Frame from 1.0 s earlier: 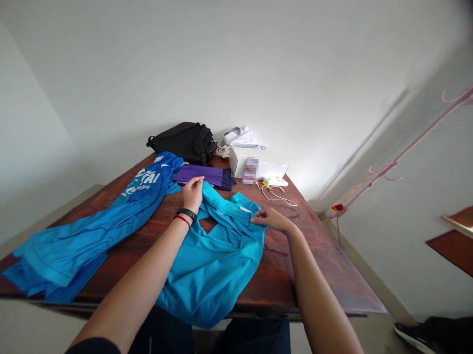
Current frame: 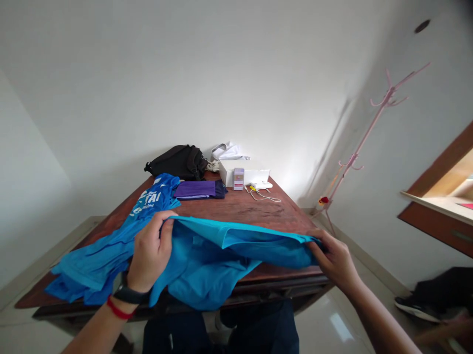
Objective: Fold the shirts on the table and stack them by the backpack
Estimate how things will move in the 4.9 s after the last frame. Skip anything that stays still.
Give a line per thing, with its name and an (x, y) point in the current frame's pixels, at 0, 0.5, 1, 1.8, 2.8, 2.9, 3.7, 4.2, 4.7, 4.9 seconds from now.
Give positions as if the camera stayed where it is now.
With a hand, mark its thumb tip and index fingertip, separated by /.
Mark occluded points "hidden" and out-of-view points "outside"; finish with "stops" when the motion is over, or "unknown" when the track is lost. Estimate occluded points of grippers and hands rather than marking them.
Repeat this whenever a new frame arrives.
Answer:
turquoise T-shirt with green logo: (225, 254) (237, 251) (247, 249) (237, 252) (239, 256) stops

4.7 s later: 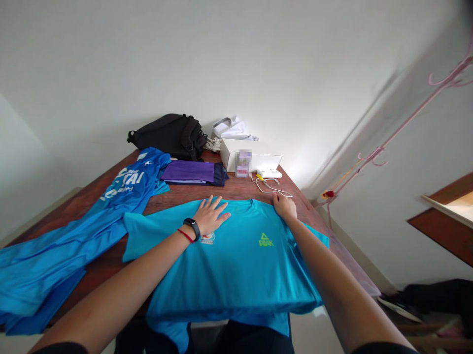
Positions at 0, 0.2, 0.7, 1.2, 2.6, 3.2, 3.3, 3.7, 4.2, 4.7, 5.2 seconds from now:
right hand: (273, 194)/(274, 198) (273, 194)/(274, 199) (273, 195)/(274, 199) (274, 195)/(274, 199) (274, 196)/(274, 199) (274, 196)/(274, 199) (274, 196)/(274, 199) (274, 196)/(274, 199) (274, 196)/(274, 199) (274, 196)/(274, 199) (234, 213)/(234, 206)

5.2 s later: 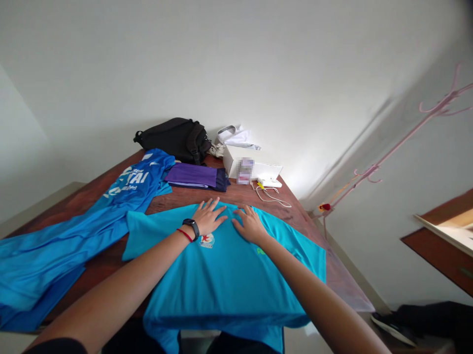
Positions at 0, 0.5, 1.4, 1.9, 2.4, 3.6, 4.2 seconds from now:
left hand: (227, 218)/(227, 208) (221, 210)/(223, 206) (231, 227)/(232, 213) (230, 222)/(230, 216) stops

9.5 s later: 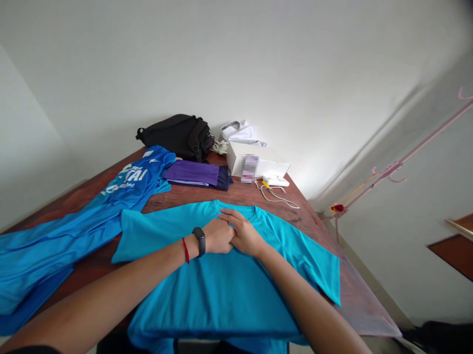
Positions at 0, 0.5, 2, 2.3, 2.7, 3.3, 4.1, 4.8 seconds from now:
left hand: (229, 242)/(231, 241) (234, 239)/(236, 238) (231, 219)/(241, 215) stops
right hand: (229, 235)/(216, 216) (232, 233)/(219, 219) (236, 216)/(233, 211) stops

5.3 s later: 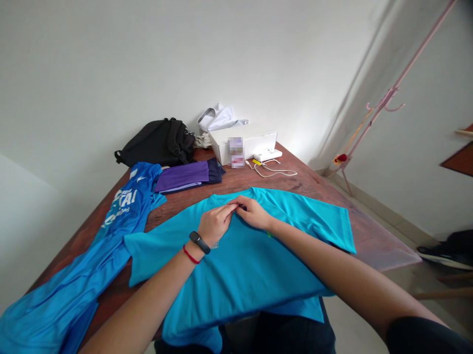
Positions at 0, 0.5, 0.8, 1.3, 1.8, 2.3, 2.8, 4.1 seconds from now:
left hand: (232, 212)/(240, 205) (233, 212)/(240, 205) (233, 212)/(240, 206) (234, 213)/(241, 206) (236, 214)/(240, 210) stops

